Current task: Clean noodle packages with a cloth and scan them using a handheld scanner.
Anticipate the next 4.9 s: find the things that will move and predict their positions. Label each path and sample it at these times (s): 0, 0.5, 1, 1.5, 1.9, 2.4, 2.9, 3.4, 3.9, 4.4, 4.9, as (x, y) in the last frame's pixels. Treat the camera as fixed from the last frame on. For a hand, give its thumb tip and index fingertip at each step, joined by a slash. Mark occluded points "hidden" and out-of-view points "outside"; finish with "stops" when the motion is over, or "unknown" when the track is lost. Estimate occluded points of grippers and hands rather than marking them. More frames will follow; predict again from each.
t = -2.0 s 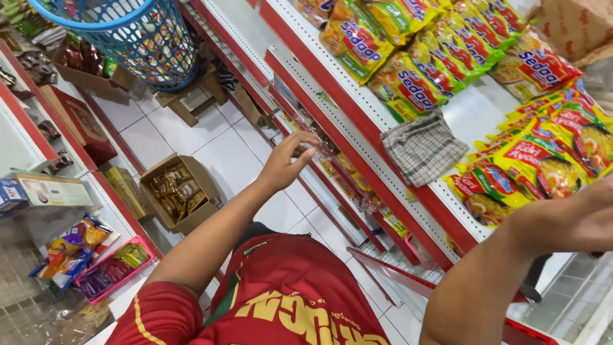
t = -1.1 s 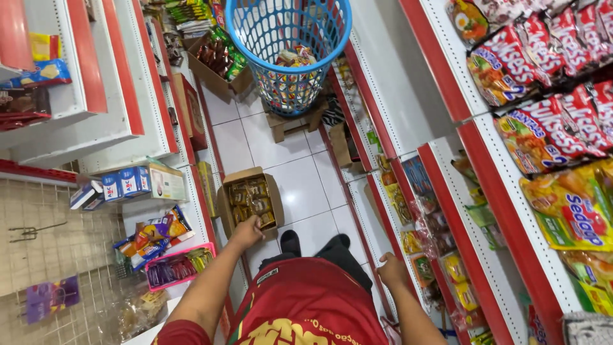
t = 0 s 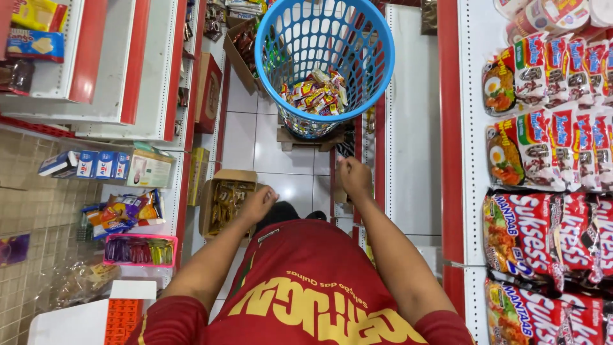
orange and white Mie Sedaap noodle packet: hidden hidden hidden hidden (308, 126) (340, 119) (331, 134) (351, 155) (384, 198) (419, 261) outside
left hand: (276, 196)/(271, 196) (297, 109)/(291, 110) (307, 110)/(306, 108) (303, 108)/(298, 98) (318, 113)/(313, 114) (328, 112)/(333, 112) (318, 113)/(315, 106) (331, 138)/(336, 134) (363, 169)/(372, 173) (419, 252)/(422, 255) outside/(453, 339)
right hand: (337, 159)/(341, 168) (321, 121)/(327, 128) (305, 136)/(308, 136) (300, 134)/(303, 133) (308, 140)/(310, 140) (353, 105)/(353, 99) (333, 144)/(331, 128) (363, 171)/(366, 163) (398, 224)/(393, 218) (422, 303)/(418, 296) outside

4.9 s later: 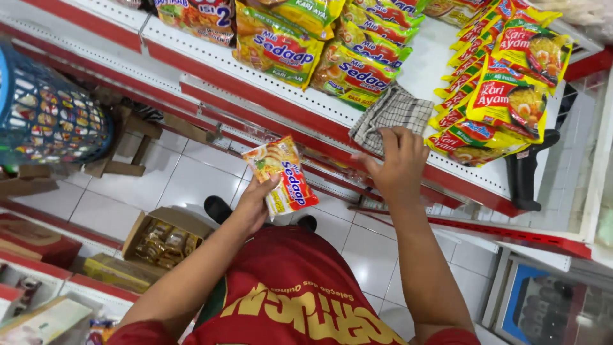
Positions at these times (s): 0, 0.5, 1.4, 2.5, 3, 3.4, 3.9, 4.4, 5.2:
grey checked cloth: (391, 117) (371, 205) (335, 220) (398, 106) (368, 27) stops
black handheld barcode scanner: (526, 171) (526, 171) (526, 171) (526, 171) (526, 171) (526, 171) (526, 171) (555, 158) (309, 208)
orange and white Mie Sedaap noodle packet: (281, 176) (300, 203) (264, 176) (259, 189) (256, 188) (273, 200) (300, 180) (323, 168) (252, 160)
left hand: (275, 177)/(275, 161) (280, 192)/(300, 191) (239, 157)/(252, 153) (219, 165)/(275, 173) (221, 198)/(262, 186) (194, 169)/(270, 185) (285, 174)/(295, 166) (303, 163)/(310, 155) (231, 161)/(236, 145)
right hand: (362, 154)/(386, 132) (414, 202)/(400, 180) (341, 226)/(340, 206) (391, 133)/(415, 105) (314, 140)/(326, 112) (305, 196)/(305, 174) (435, 183)/(435, 190) (523, 180)/(563, 173) (308, 227)/(310, 212)

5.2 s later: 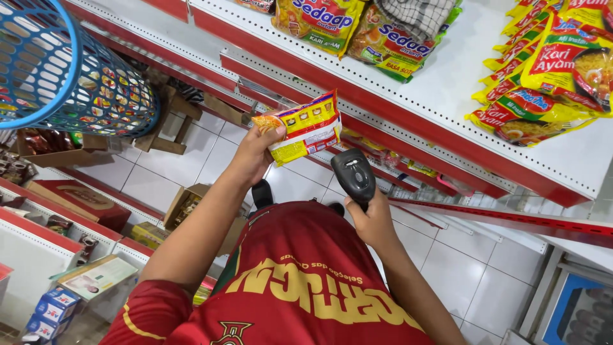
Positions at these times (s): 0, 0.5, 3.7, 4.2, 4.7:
black handheld barcode scanner: (354, 177) (580, 170) hidden (606, 163) hidden
orange and white Mie Sedaap noodle packet: (300, 128) (321, 130) hidden outside hidden
left hand: (281, 127)/(284, 114) (311, 154)/(313, 124) (503, 58)/(505, 48) (493, 62)/(499, 51) (434, 134)/(446, 124)
right hand: (348, 199)/(351, 185) (526, 186)/(572, 174) unknown

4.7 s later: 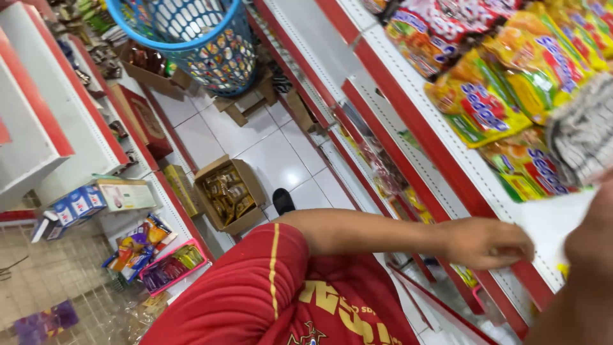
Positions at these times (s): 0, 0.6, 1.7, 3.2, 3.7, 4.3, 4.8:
orange and white Mie Sedaap noodle packet: hidden hidden hidden (204, 60) (194, 41) (235, 76) (304, 116)
left hand: (512, 263)/(528, 261) (173, 180)/(177, 176) (168, 64)/(168, 59) (202, 66)/(193, 65) (170, 39)/(166, 41) (209, 65)/(214, 67) (285, 96)/(288, 98)
right hand: (574, 213)/(588, 207) (322, 189)/(327, 188) (193, 67)/(188, 59) (211, 57)/(215, 44) (217, 33)/(220, 38) (269, 77)/(267, 80) (321, 135)/(318, 139)

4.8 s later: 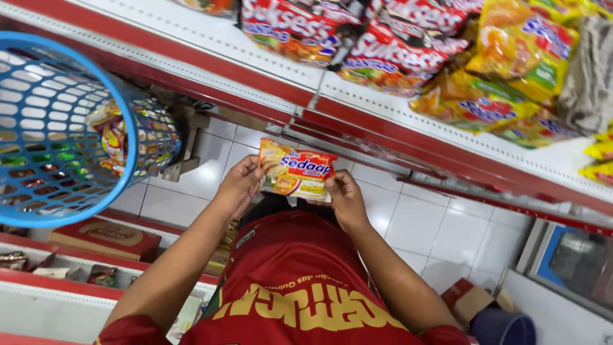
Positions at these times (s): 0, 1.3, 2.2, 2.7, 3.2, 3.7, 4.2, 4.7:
grey checked cloth: (589, 77) (546, 51) (484, 200) (426, 212) (490, 176) (441, 223) (527, 121) (534, 121)
orange and white Mie Sedaap noodle packet: (296, 172) (442, 208) (419, 218) (412, 197) (430, 206) (454, 200) (455, 211) (508, 214)
left hand: (262, 167)/(264, 165) (432, 215)/(420, 192) (416, 219)/(398, 197) (405, 206)/(411, 193) (426, 202)/(424, 189) (433, 193)/(465, 188) (445, 194)/(461, 190) (517, 226)/(503, 204)
right hand: (330, 179)/(325, 181) (549, 81)/(560, 67) (518, 224)/(504, 200) (461, 244)/(446, 236) (532, 203)/(524, 181) (481, 262)/(473, 240) (529, 177)/(561, 150) (529, 230)/(509, 218)

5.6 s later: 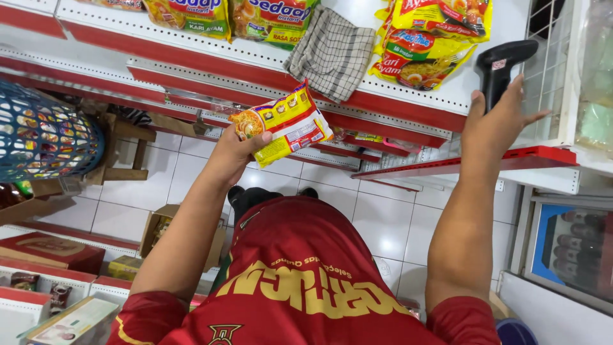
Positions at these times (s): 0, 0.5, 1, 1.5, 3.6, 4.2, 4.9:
black handheld barcode scanner: (500, 69) (286, 167) (204, 170) (430, 94) hidden hidden hidden
orange and white Mie Sedaap noodle packet: (283, 125) (221, 117) (190, 120) (234, 123) outside outside outside
left hand: (269, 136)/(272, 118) (200, 126)/(210, 110) (169, 130)/(184, 113) (206, 127)/(225, 117) (352, 54)/(353, 35) (351, 53)/(353, 43) (350, 52)/(350, 46)
right hand: (474, 93)/(528, 73) (307, 191)/(310, 180) (252, 194)/(254, 181) (435, 129)/(473, 108) outside outside outside

